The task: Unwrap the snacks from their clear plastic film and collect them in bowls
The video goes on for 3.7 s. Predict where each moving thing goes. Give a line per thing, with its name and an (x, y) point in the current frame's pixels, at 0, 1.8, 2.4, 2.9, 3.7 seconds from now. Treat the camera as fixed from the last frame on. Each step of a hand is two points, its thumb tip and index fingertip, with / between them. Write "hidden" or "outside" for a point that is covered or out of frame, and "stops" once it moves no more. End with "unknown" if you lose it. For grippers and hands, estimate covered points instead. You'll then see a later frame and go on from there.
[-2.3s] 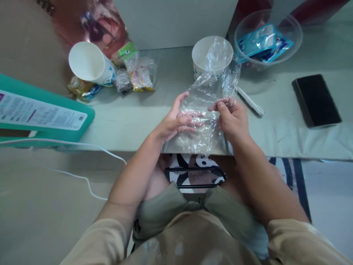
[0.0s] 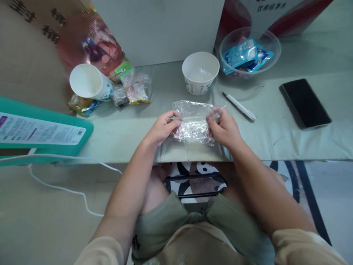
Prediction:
clear plastic film: (194, 124) hidden (201, 74) stops
film-wrapped yellow and orange snack bundle: (137, 89) hidden hidden hidden (168, 122)
left hand: (186, 125)/(182, 120) (202, 83)/(203, 82) (156, 51)/(162, 64) unknown
right hand: (202, 118)/(207, 117) (223, 101)/(212, 110) (211, 100)/(203, 109) (189, 116)/(186, 122) (187, 123)/(189, 111)

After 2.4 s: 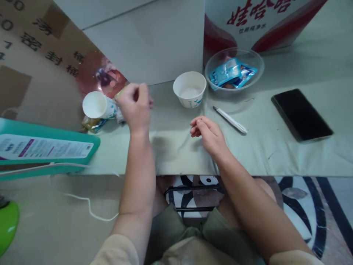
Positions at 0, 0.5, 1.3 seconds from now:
right hand: (195, 119)/(189, 126) (176, 134)/(175, 139) (173, 141)/(178, 128)

